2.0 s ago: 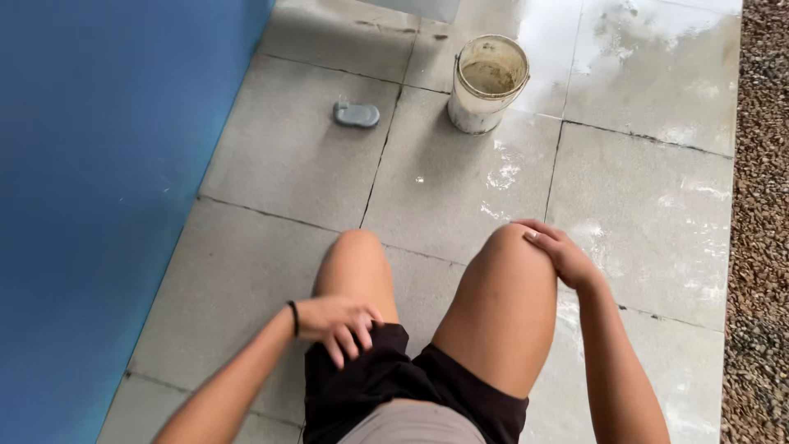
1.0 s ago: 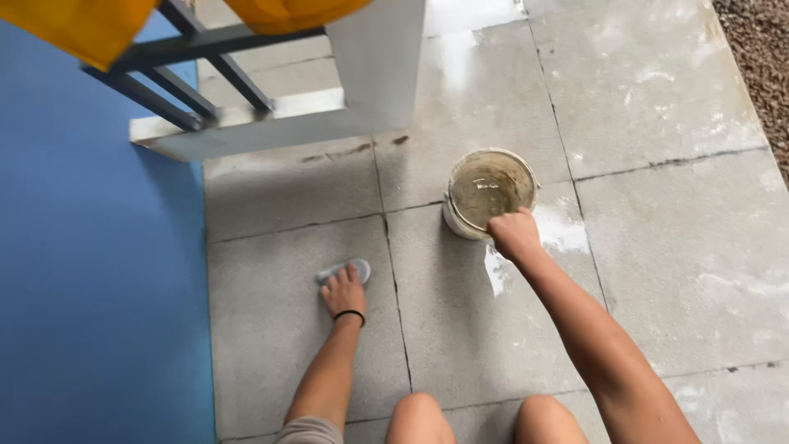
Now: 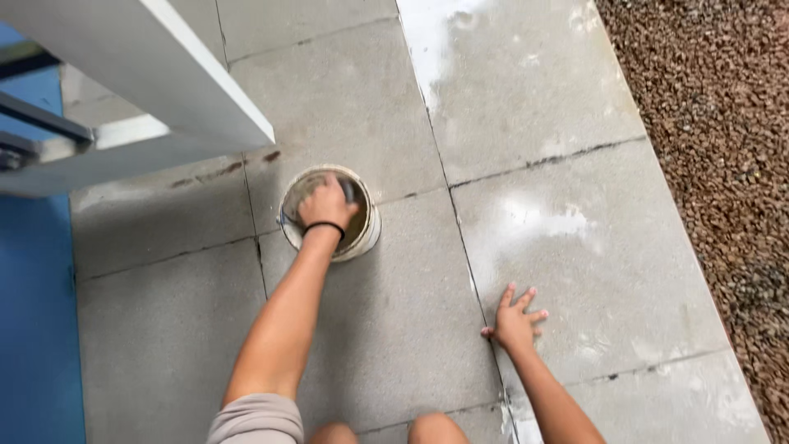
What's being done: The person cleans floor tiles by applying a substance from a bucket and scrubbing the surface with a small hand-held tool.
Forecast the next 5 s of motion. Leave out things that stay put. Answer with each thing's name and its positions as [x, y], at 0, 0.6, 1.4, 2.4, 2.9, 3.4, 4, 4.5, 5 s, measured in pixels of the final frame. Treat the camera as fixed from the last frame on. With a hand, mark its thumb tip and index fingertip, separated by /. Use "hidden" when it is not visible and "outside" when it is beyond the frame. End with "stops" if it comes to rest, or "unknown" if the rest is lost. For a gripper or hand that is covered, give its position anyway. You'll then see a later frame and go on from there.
small grey-blue scrub brush: [340, 192] [421, 191] [532, 189] [497, 161] [480, 137] [482, 148] [477, 169] [532, 151] [626, 129]
left hand: [355, 206]/[332, 185] [370, 233]/[355, 222] [515, 205]/[498, 200] [475, 209]/[477, 209] [479, 201]/[478, 201] [470, 206]/[464, 190] [455, 213]/[442, 199] [501, 193]/[491, 183] [595, 166]/[587, 152]
right hand: [488, 333]/[513, 287] [482, 335]/[518, 279] [501, 314]/[510, 286] [488, 213]/[472, 174] [484, 203]/[474, 177] [478, 207]/[472, 173] [456, 209]/[452, 172] [503, 190]/[503, 156] [590, 170]/[592, 135]

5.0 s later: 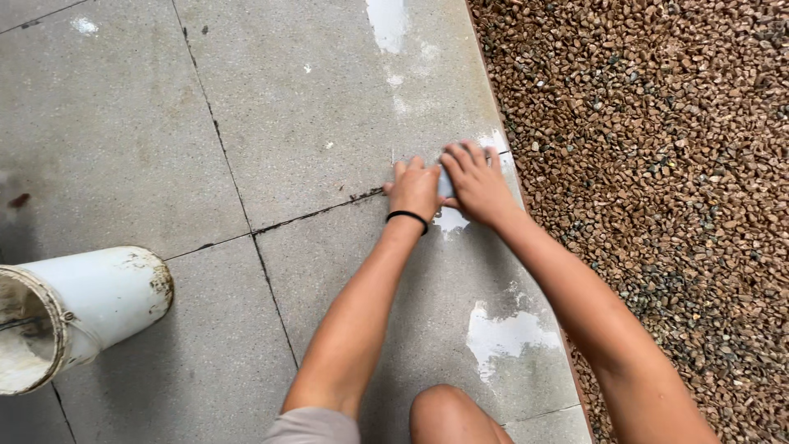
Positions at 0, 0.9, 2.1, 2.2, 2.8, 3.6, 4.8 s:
small grey-blue scrub brush: [444, 183] [481, 179] [292, 229] [275, 236] [281, 248] [391, 228] [497, 195]
left hand: [443, 201]/[437, 180] [477, 200]/[475, 175] [301, 248]/[287, 236] [286, 255]/[269, 245] [289, 270]/[271, 266] [393, 246]/[389, 232] [487, 194]/[487, 188]
right hand: [441, 205]/[442, 157] [472, 201]/[482, 156] [302, 246]/[293, 206] [285, 252]/[276, 214] [292, 268]/[283, 228] [393, 247]/[391, 204] [501, 223]/[510, 174]

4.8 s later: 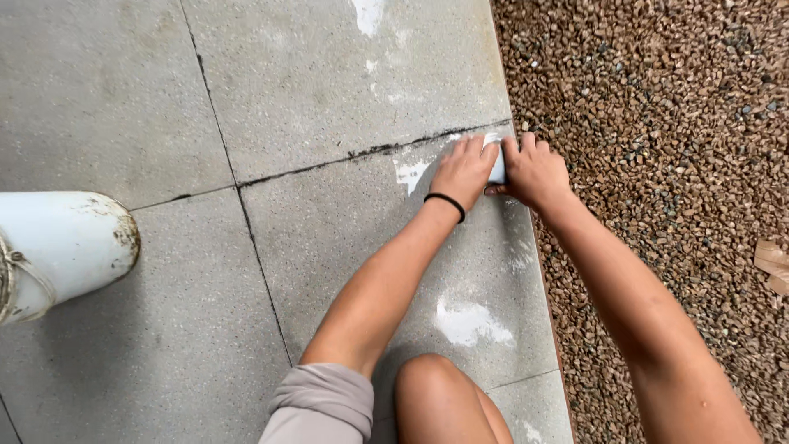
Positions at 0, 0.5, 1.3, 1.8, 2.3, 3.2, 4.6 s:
small grey-blue scrub brush: [496, 163] [483, 171] [287, 227] [252, 244] [284, 243] [455, 200] [360, 247]
left hand: [488, 160]/[488, 153] [474, 170]/[473, 169] [284, 253]/[275, 228] [252, 270]/[241, 242] [284, 270]/[271, 249] [441, 226]/[443, 201] [353, 271]/[345, 252]
right hand: [495, 193]/[508, 144] [483, 196]/[497, 155] [303, 246]/[298, 207] [272, 262]/[262, 225] [303, 264]/[294, 224] [468, 220]/[462, 180] [383, 256]/[373, 227]

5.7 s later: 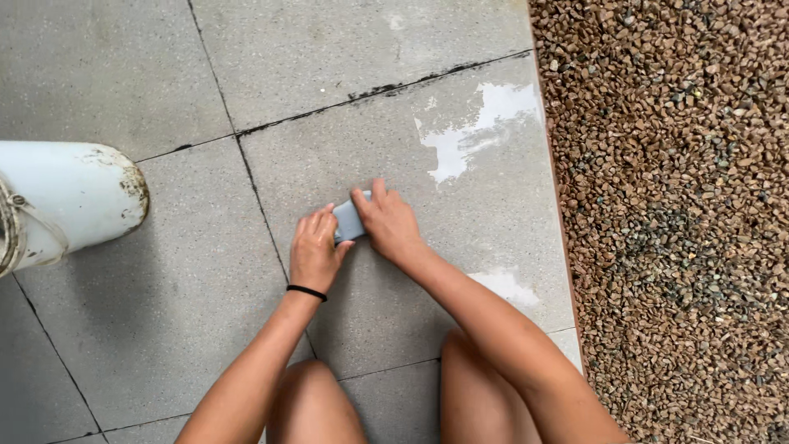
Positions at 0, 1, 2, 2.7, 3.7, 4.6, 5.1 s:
small grey-blue scrub brush: [349, 220] [528, 179] [312, 244] [295, 244] [307, 255] [443, 227] [541, 200]
left hand: [351, 247]/[336, 231] [526, 191]/[518, 185] [314, 269]/[301, 249] [303, 268]/[287, 248] [312, 279]/[295, 261] [433, 251]/[431, 229] [528, 211]/[531, 201]
right hand: [373, 214]/[359, 195] [551, 196]/[542, 156] [334, 247]/[318, 218] [312, 235]/[298, 218] [327, 249]/[310, 232] [467, 243]/[450, 204] [554, 220]/[548, 177]

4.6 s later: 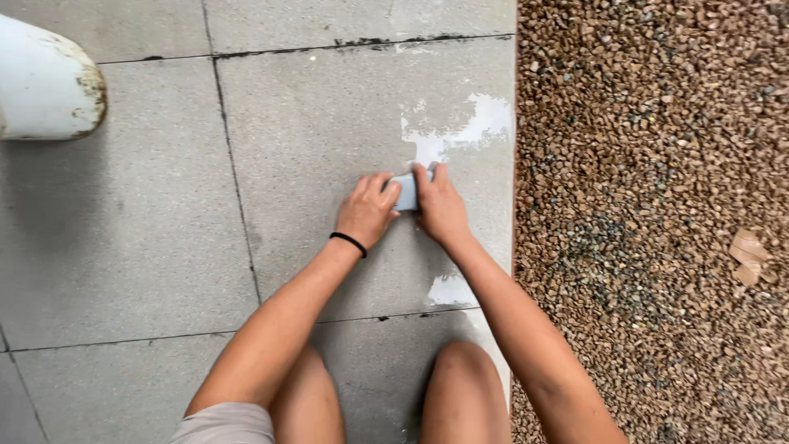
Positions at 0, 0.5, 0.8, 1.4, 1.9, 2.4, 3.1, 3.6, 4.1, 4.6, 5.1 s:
small grey-blue scrub brush: [406, 191] [498, 181] [475, 190] [360, 201] [231, 226] [263, 229] [415, 212] [500, 215] [466, 229] [342, 234] [248, 243]
left hand: [392, 215]/[394, 191] [486, 191]/[490, 181] [459, 211]/[464, 190] [351, 223]/[351, 200] [234, 250]/[221, 228] [261, 251]/[251, 235] [399, 234]/[404, 210] [493, 221]/[492, 215] [452, 236]/[458, 228] [333, 258]/[331, 236] [246, 266]/[235, 242]
right hand: [425, 210]/[416, 169] [507, 200]/[508, 160] [485, 210]/[488, 171] [377, 221]/[371, 180] [251, 220]/[241, 202] [286, 228]/[274, 211] [429, 235]/[427, 192] [513, 232]/[509, 195] [476, 249]/[478, 208] [357, 254]/[353, 212] [273, 244]/[258, 219]

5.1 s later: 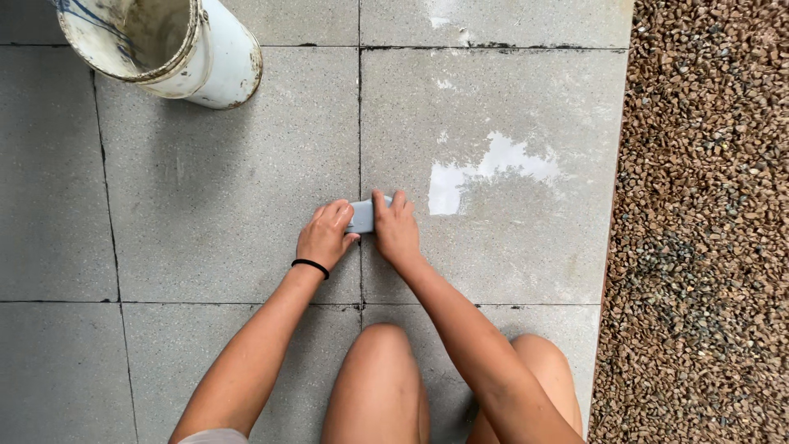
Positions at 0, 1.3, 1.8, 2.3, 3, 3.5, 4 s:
small grey-blue scrub brush: [362, 216] [561, 240] [590, 245] [523, 245] [354, 245] [365, 253] [458, 254]
left hand: [354, 239]/[350, 215] [546, 262]/[555, 243] [581, 246]/[587, 247] [511, 264]/[517, 247] [348, 267]/[341, 247] [357, 272]/[351, 258] [447, 272]/[450, 253]
right hand: [386, 219]/[377, 194] [574, 260]/[574, 222] [594, 269]/[602, 229] [531, 268]/[538, 229] [374, 244]/[370, 223] [385, 250]/[378, 232] [478, 258]/[473, 234]

